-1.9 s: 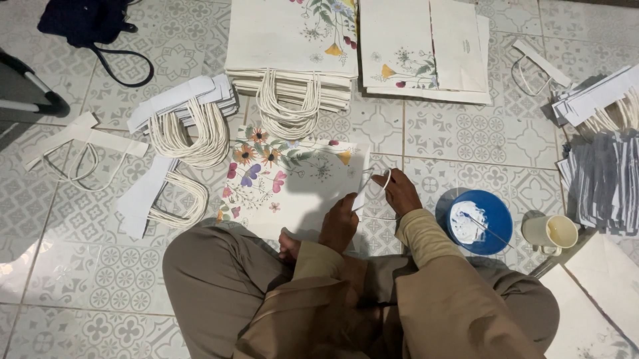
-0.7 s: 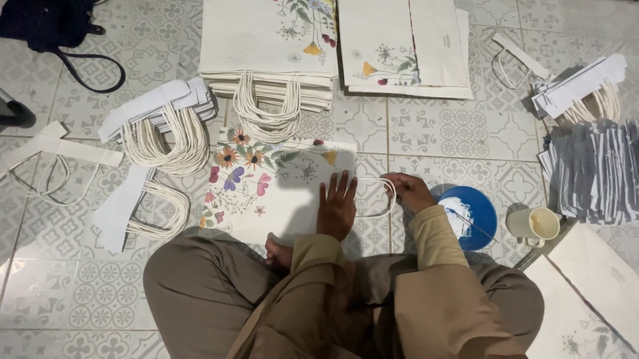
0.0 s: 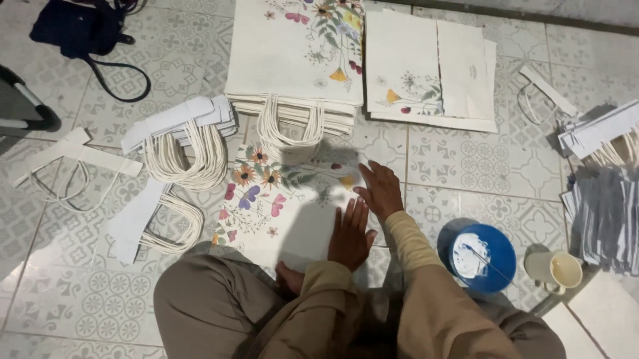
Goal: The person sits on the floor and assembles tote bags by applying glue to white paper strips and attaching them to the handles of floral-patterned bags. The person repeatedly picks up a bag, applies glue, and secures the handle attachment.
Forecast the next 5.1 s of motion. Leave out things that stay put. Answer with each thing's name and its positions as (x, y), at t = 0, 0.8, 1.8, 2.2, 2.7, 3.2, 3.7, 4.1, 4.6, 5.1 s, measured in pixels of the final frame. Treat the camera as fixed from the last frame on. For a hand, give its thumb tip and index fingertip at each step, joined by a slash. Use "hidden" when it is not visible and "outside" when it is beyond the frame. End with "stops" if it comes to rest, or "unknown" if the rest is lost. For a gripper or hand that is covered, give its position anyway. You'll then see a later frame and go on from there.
floral paper bag: (292, 209) (298, 212) (309, 163) outside (311, 44) stops
floral paper bag: (427, 66) (427, 66) (427, 66) (427, 66) (427, 66) (440, 67) (462, 62) (514, 65) (331, 229) (335, 237)
white paper strip with cord handle: hidden hidden (416, 244) (333, 128) (301, 126) (297, 134) (297, 134) hidden hidden hidden
left hand: (375, 232)/(366, 204) (382, 234)/(366, 202) (370, 258)/(345, 234) (257, 85)/(233, 62) (252, 100)/(238, 80) (395, 115)/(402, 97) (395, 136)/(397, 114) (302, 156)/(266, 112) (285, 228)/(268, 202) (272, 205)/(261, 194)
right hand: (358, 188)/(360, 166) (351, 187)/(362, 166) (414, 144)/(418, 131) (404, 50)/(411, 33) (356, 87)/(363, 84) (470, 125)/(466, 126) (485, 101)/(483, 104) (624, 97)/outside (327, 161)/(322, 150) (306, 178)/(307, 174)

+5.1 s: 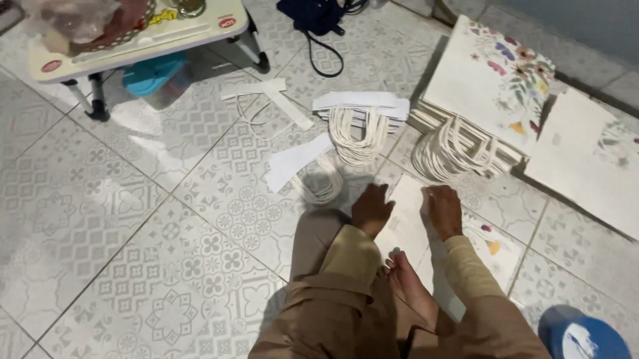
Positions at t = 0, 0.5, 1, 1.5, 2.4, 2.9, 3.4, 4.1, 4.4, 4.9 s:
white paper strip with cord handle: hidden (305, 158) (298, 155) (405, 176) (474, 259) (496, 278) (500, 295) (510, 295) stops
blue-tipped glue brush: hidden hidden hidden hidden (597, 357) outside (578, 346) (560, 333) (616, 349) (609, 338)
left hand: (388, 202)/(381, 189) (304, 184)/(296, 186) (294, 181)/(285, 179) (376, 182)/(371, 186) (495, 290)/(492, 287) (522, 309)/(524, 304) (534, 320)/(530, 313) (537, 327)/(545, 320) (543, 328)/(553, 320) (542, 326)/(553, 317)
right hand: (427, 194)/(427, 191) (328, 171)/(329, 156) (325, 161)/(324, 155) (415, 205)/(421, 205) outside/(591, 357) outside (573, 351)/(570, 336) (551, 356)/(559, 334) outside/(605, 351) outside/(593, 342)

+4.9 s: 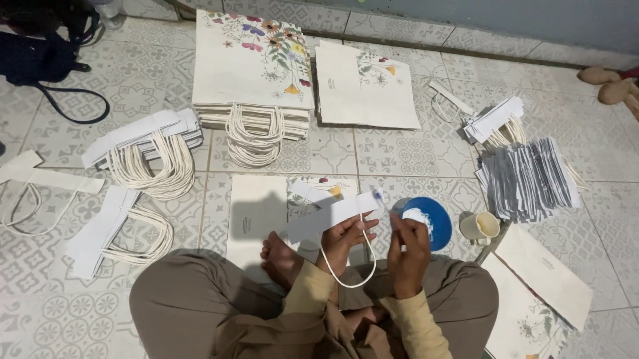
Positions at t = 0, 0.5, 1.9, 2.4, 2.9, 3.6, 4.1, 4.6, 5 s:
white paper strip with cord handle: (334, 215) (333, 212) (330, 212) (333, 213) (334, 214) (328, 213) (348, 196) (342, 190) (348, 192)
blue-tipped glue brush: (386, 207) (372, 210) (381, 218) (392, 212) (365, 218) (363, 226) (385, 215) (430, 222) (425, 228)
left hand: (362, 226)/(368, 214) (359, 225)/(364, 214) (360, 224)/(365, 212) (360, 220)/(368, 212) (363, 223)/(366, 216) (357, 223)/(362, 214) (289, 236)/(318, 208) (321, 208)/(324, 213) (328, 212)/(326, 214)
right hand: (392, 235)/(385, 215) (382, 238)/(376, 217) (395, 243)/(386, 223) (413, 226)/(399, 213) (389, 228)/(375, 219) (373, 236)/(370, 225) (392, 225)/(384, 226) (438, 224)/(436, 225) (434, 230)/(431, 234)

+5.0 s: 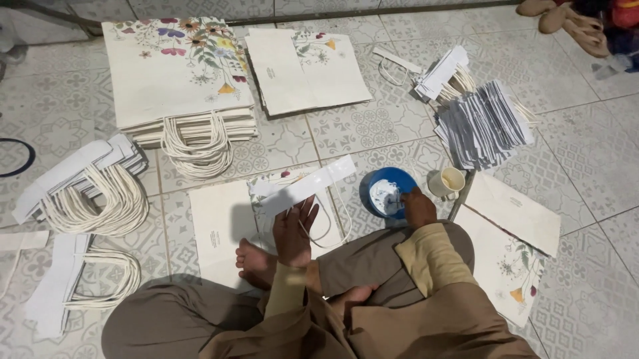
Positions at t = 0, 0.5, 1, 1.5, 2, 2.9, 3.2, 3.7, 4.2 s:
white paper strip with cord handle: (310, 184) (325, 186) (320, 182) stops
blue-tipped glue brush: (397, 199) (342, 194) (320, 195) (296, 210) (296, 212) (324, 190) (290, 213) (302, 215) (333, 197)
left hand: (294, 209)/(292, 211) (311, 207)/(315, 207) stops
right hand: (406, 200)/(405, 204) (357, 199)/(350, 194) (335, 205)/(324, 198) (319, 217)/(303, 208) (318, 219)/(301, 212) (342, 202)/(330, 192) (313, 220)/(299, 212) (321, 224)/(306, 217) (353, 199)/(336, 197)

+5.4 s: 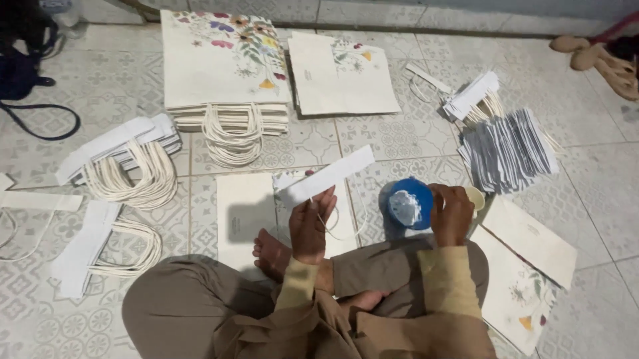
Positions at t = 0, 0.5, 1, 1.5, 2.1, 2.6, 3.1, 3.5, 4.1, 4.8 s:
white paper strip with cord handle: (329, 175) (331, 178) (343, 179) (347, 178) (342, 176) (340, 176) (339, 174) (341, 174) (362, 185) (427, 175)
blue-tipped glue brush: (423, 183) (411, 214) (384, 193) (329, 203) (339, 199) (370, 185) (377, 180) (358, 193) (418, 204) (418, 204)
left hand: (314, 200)/(320, 198) (316, 203)/(319, 201) (328, 205)/(331, 199) (333, 206)/(335, 200) (328, 206)/(331, 199) (327, 204)/(331, 193) (325, 204)/(327, 194) (324, 206)/(325, 193) (344, 207)/(348, 197) (343, 222)/(319, 196)
right hand: (435, 195)/(426, 190) (422, 212)/(414, 215) (397, 196)/(389, 191) (344, 208)/(334, 203) (353, 208)/(344, 202) (381, 197)/(374, 189) (389, 197)/(382, 187) (378, 202)/(370, 194) (406, 201)/(388, 199) (428, 188)/(420, 188)

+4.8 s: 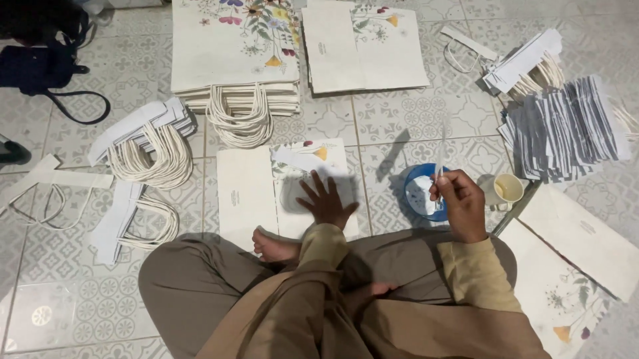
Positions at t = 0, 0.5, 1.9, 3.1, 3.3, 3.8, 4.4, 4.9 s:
floral paper bag: (285, 194) (285, 194) (278, 203) stops
white paper strip with cord handle: (440, 165) (408, 156) (367, 191) (355, 194) (348, 193) (342, 190) (344, 196) (344, 196)
left hand: (356, 207)/(332, 180) (345, 201)/(333, 171) (348, 194)/(331, 167) (322, 190)/(317, 192) (322, 190)/(317, 191) (330, 193)/(325, 193) stops
right hand: (439, 179)/(431, 179) (420, 185)/(419, 189) (395, 194)/(382, 188) (378, 197)/(376, 196) (369, 193)/(368, 193) (355, 202)/(354, 201) stops

